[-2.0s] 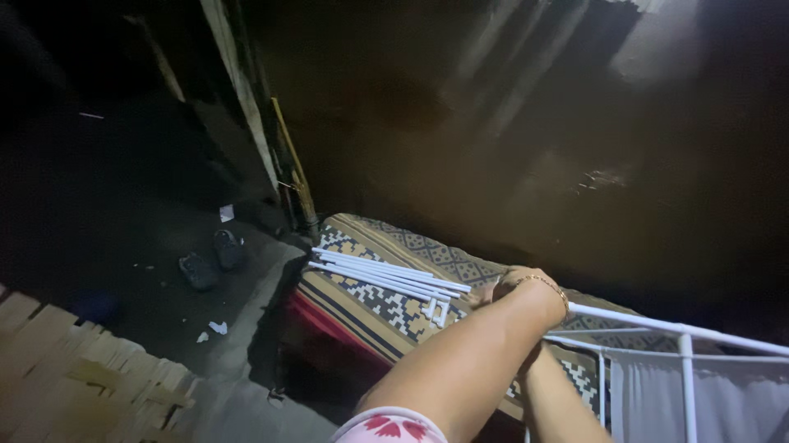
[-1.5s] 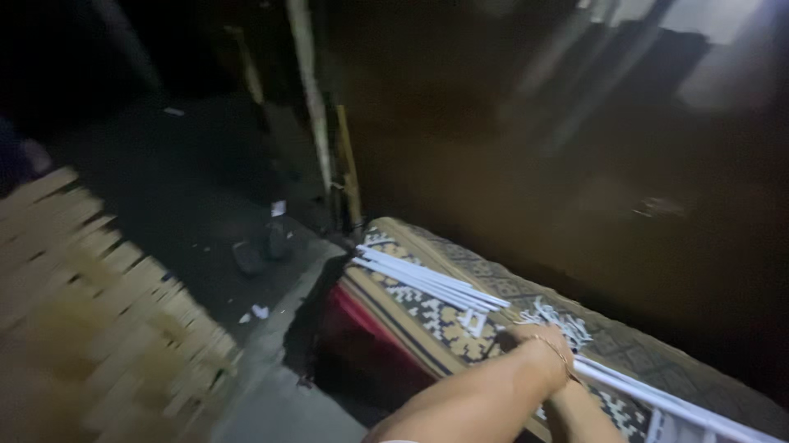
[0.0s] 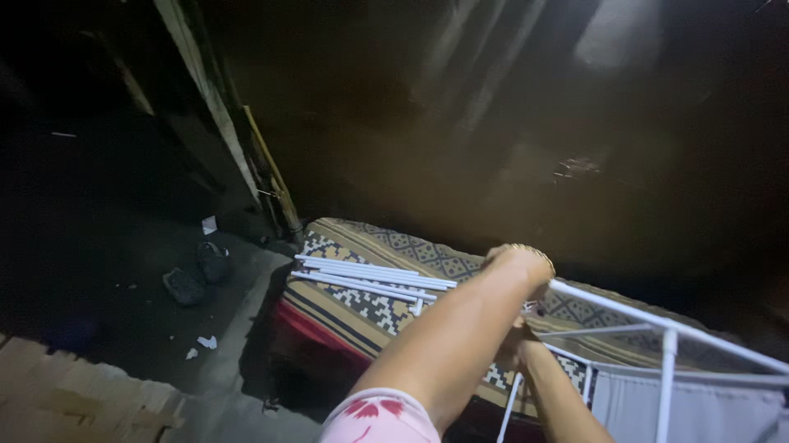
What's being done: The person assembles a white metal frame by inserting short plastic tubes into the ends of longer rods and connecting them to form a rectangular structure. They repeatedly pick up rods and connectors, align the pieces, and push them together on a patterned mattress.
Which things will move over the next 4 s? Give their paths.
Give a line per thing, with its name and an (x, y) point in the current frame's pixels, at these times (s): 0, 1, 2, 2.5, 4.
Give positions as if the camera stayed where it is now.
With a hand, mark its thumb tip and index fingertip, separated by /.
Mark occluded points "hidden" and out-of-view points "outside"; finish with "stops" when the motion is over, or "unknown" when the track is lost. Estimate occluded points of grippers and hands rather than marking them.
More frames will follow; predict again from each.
white tube rack frame with fabric panels: (635, 369) (680, 319) (660, 306) (649, 300) (645, 296)
left hand: (534, 298)/(530, 291) (545, 225)/(542, 204) (556, 221)/(539, 202) (554, 218)/(541, 195) (571, 204)/(548, 192)
right hand: (476, 314)/(464, 309) (589, 217)/(597, 221) (581, 224)/(594, 218) (576, 214)/(582, 213) (572, 204)/(579, 206)

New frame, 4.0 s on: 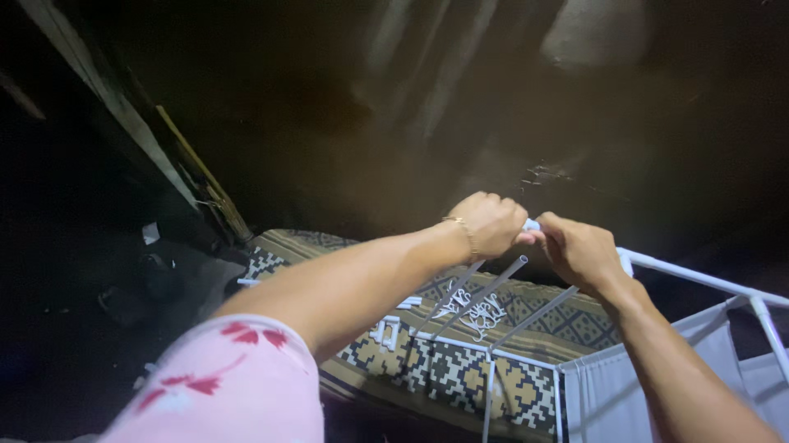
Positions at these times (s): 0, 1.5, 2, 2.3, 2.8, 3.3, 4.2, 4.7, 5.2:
white tube rack frame with fabric panels: (623, 351) (628, 356) (624, 352) (629, 356) (631, 357) (630, 362) (638, 365) (638, 362) (639, 358)
white plastic tube connector: (526, 224) (516, 224) (515, 223) (518, 229) (527, 227) (527, 229) (528, 230) (524, 228) (543, 232)
left hand: (540, 239)/(514, 219) (505, 228)/(501, 220) (533, 228)/(499, 233) (535, 226)/(506, 221) (548, 244)/(512, 226) (541, 249)/(517, 222) (512, 234)/(526, 215) (521, 237)/(519, 218) (532, 235)/(531, 225)

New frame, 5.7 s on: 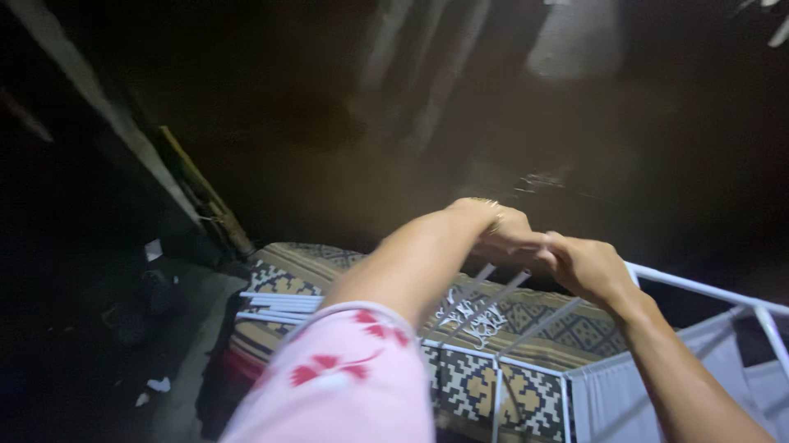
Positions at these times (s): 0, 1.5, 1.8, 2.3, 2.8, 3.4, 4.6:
white tube rack frame with fabric panels: (629, 361) (634, 365) (632, 364) (634, 362) (638, 362) stops
white plastic tube connector: hidden (530, 240) (525, 240) (521, 236) (506, 235) (523, 246) (521, 238)
left hand: (540, 250)/(501, 259) (526, 243)/(526, 233) (535, 258)/(514, 241) (526, 252)/(503, 236) (531, 234)/(500, 244) (526, 259)/(513, 239) (523, 215)/(508, 224)
right hand: (542, 255)/(546, 250) (551, 241)/(550, 243) (548, 244)/(545, 245) (545, 238)/(546, 243) (541, 249)/(548, 252) stops

